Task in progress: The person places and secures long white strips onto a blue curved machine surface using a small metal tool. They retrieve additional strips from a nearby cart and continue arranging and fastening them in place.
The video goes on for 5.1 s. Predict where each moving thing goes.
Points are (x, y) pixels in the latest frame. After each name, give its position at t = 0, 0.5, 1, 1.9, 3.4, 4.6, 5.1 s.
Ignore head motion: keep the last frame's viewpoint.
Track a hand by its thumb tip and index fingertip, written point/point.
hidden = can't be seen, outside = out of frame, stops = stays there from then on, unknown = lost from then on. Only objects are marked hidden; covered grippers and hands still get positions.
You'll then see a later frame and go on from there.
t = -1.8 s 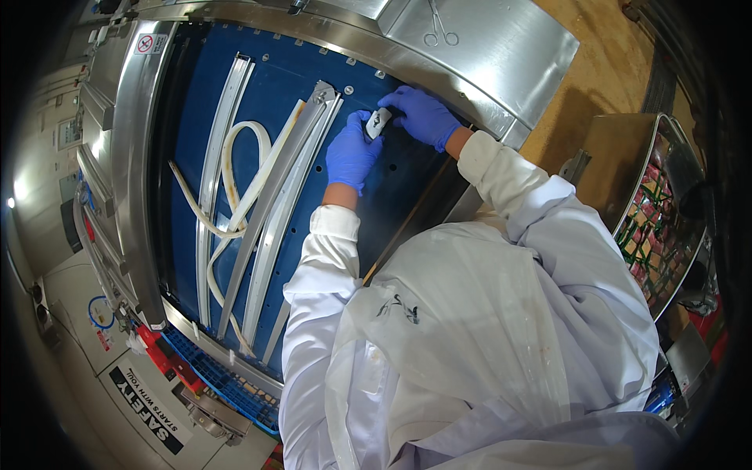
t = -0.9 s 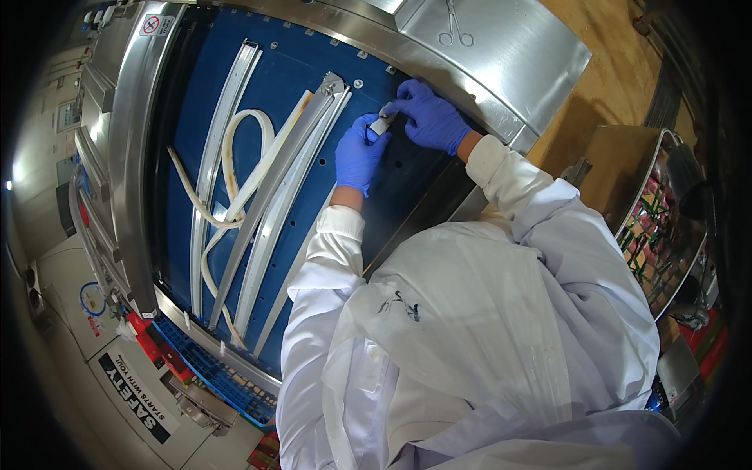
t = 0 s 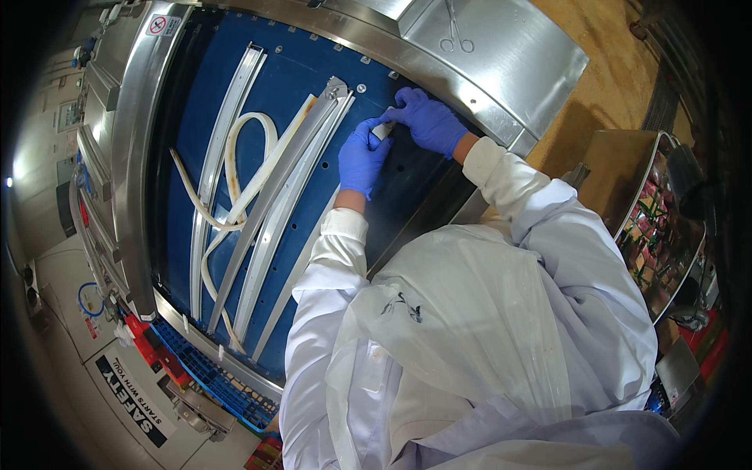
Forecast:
long stained white rubber strip: (240, 207) (240, 207) (240, 207) (240, 207) (240, 207) (235, 222) (230, 337)
flat metal strip with end brackets: (305, 253) (305, 253) (306, 252) (307, 252) (293, 286) stops
bowed metal strip with end brackets: (261, 206) (261, 206) (261, 206) (261, 206) (247, 230) (211, 223) (211, 223)
left hand: (391, 143)/(377, 121) (390, 141)/(376, 120) (393, 139)/(373, 117) (391, 140)/(372, 114) (351, 330)/(334, 323) (223, 318)/(219, 322) (199, 443)/(193, 431)
right hand: (410, 120)/(393, 115) (400, 113)/(390, 109) (388, 141)/(386, 112) (393, 124)/(384, 114) (285, 167)/(272, 150) (209, 252)/(202, 233) (250, 280)/(231, 282)

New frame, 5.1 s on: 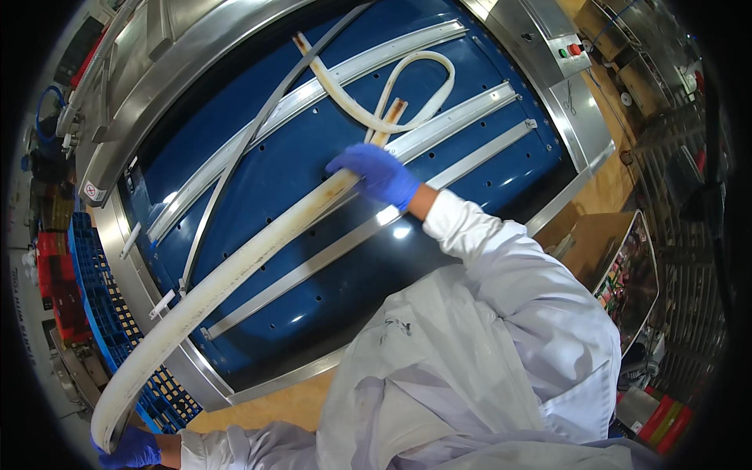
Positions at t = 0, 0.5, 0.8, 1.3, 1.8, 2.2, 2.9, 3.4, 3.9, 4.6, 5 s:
long stained white rubber strip: (241, 263) (348, 180) (353, 210) (358, 213) (361, 225) (385, 210) (388, 209) (372, 219) (370, 213) (383, 243) (386, 244)
left hand: (98, 436)/(90, 408) (238, 293)/(216, 285) (269, 292)/(251, 280) (270, 291)/(256, 279) (269, 313)/(254, 308) (268, 293)/(260, 280) (291, 291)/(277, 279) (284, 297)/(267, 288) (287, 291)/(271, 283) (289, 320)/(270, 321) (255, 325)/(258, 322)
right hand: (350, 182)/(331, 168) (483, 116)/(477, 88) (457, 149)/(455, 123) (470, 155)/(472, 143) (489, 139)/(497, 134) (493, 148)/(492, 153) (501, 145)/(497, 145) (510, 139)/(500, 135) (517, 129)/(510, 122) (515, 136)/(505, 125) (521, 137)/(505, 131)

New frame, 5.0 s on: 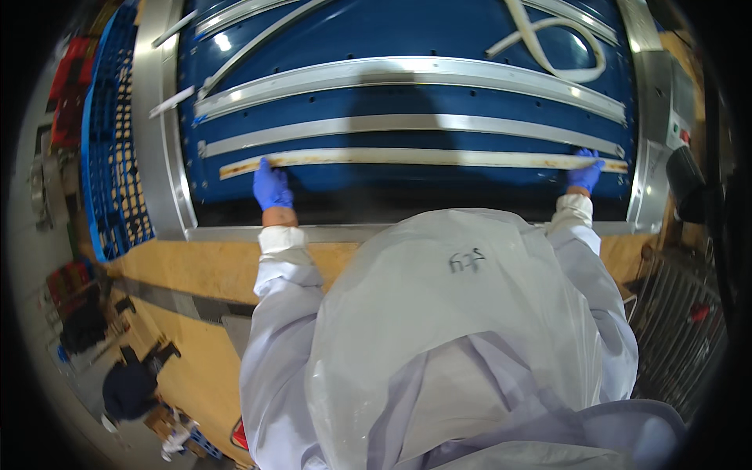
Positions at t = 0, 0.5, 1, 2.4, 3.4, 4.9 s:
long stained white rubber strip: (432, 156) (457, 156) (448, 101) (402, 76) (411, 78) (489, 84)
left hand: (261, 159)/(265, 158) (226, 147)/(232, 141) (231, 105)/(237, 107) (210, 99)/(190, 113) (329, 84)/(322, 61) (278, 97)/(264, 85)
right hand: (604, 159)/(594, 144) (607, 157)/(596, 147) (596, 105)/(592, 113) (528, 94)/(536, 72) (434, 83)/(431, 54) (601, 102)/(621, 118)

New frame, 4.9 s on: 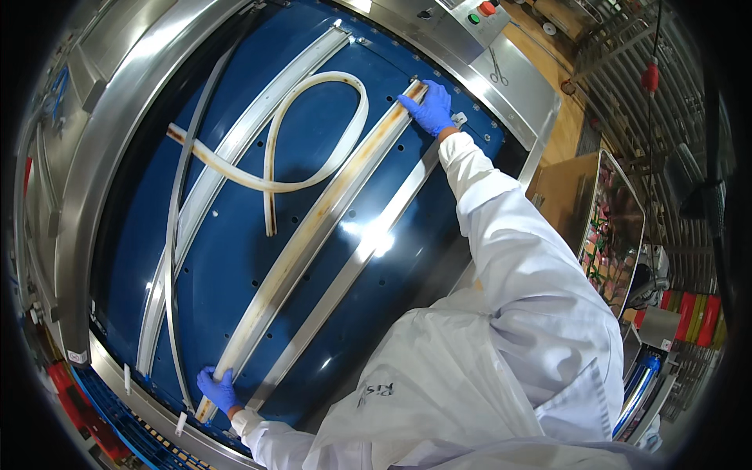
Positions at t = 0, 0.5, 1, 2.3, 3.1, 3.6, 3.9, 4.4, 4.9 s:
long stained white rubber strip: (315, 220) (318, 212) (311, 215) (260, 318) (238, 331) stops
small metal scissors: (496, 68) (496, 68) (496, 68) hidden (250, 436) (210, 416) (209, 413) (207, 415) (205, 426)
left hand: (229, 369)/(214, 370) (286, 280)/(264, 264) (311, 228)/(296, 214) (334, 332)/(317, 318) (261, 444)/(236, 438) (214, 428)/(210, 421) (209, 422)/(206, 417) (206, 422)/(206, 418) (216, 427)/(210, 426)
right hand: (398, 99)/(428, 79) (396, 91)/(429, 70) (347, 136)/(371, 96) (393, 162)/(386, 153) (223, 410)/(202, 407) (220, 401)/(202, 400) stops

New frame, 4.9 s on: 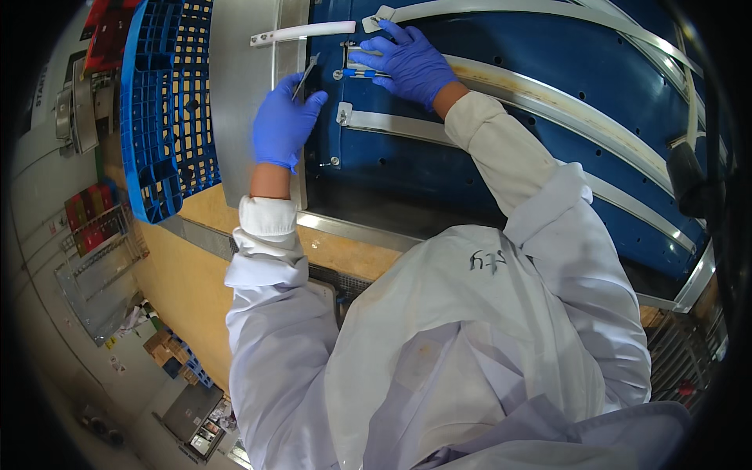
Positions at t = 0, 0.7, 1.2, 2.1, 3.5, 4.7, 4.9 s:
small metal scissors: (304, 78) (324, 91) (347, 80) (346, 72) (293, 70) (360, 72) (364, 69)
left hand: (324, 95)/(306, 86) (343, 102)/(323, 102) (333, 97)/(337, 84) (335, 79)/(332, 75) (286, 77)/(282, 73) (350, 73)/(341, 75) (352, 74)/(342, 76)
right hand: (378, 75)/(354, 55) (374, 81)/(352, 57) (376, 77)/(355, 55) (377, 79)/(353, 56) (372, 81)/(351, 58) (402, 87)/(389, 58) (403, 84)/(391, 55)

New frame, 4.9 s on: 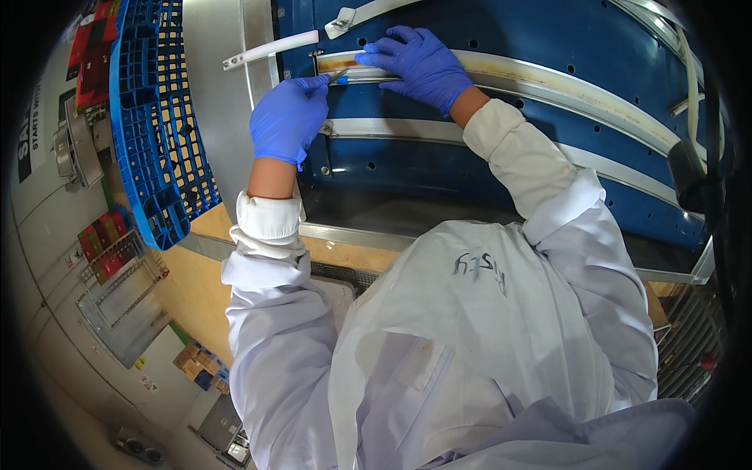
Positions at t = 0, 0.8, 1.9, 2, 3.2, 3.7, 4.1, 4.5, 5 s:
long stained white rubber strip: (550, 76) (551, 78) (553, 80) (551, 78) (563, 83) (562, 82) (564, 83) (567, 85) (574, 87)
small metal scissors: (335, 76) (346, 76) (367, 75) (372, 74) (383, 74) (393, 71) (404, 72) (409, 72) (427, 76)
left hand: (324, 83)/(317, 86) (336, 85)/(329, 85) (355, 83)/(348, 86) (360, 82)/(351, 83) (372, 80)/(366, 78) (380, 79)/(369, 83) (395, 81)/(382, 80) (400, 78)/(385, 79) (415, 81)/(402, 84)
right hand: (381, 83)/(363, 55) (380, 83)/(364, 54) (382, 81)/(362, 54) (382, 80)/(361, 54) (417, 84)/(399, 51) (417, 82)/(398, 51) (416, 84)/(396, 54) (426, 82)/(403, 45) (452, 84)/(435, 43)

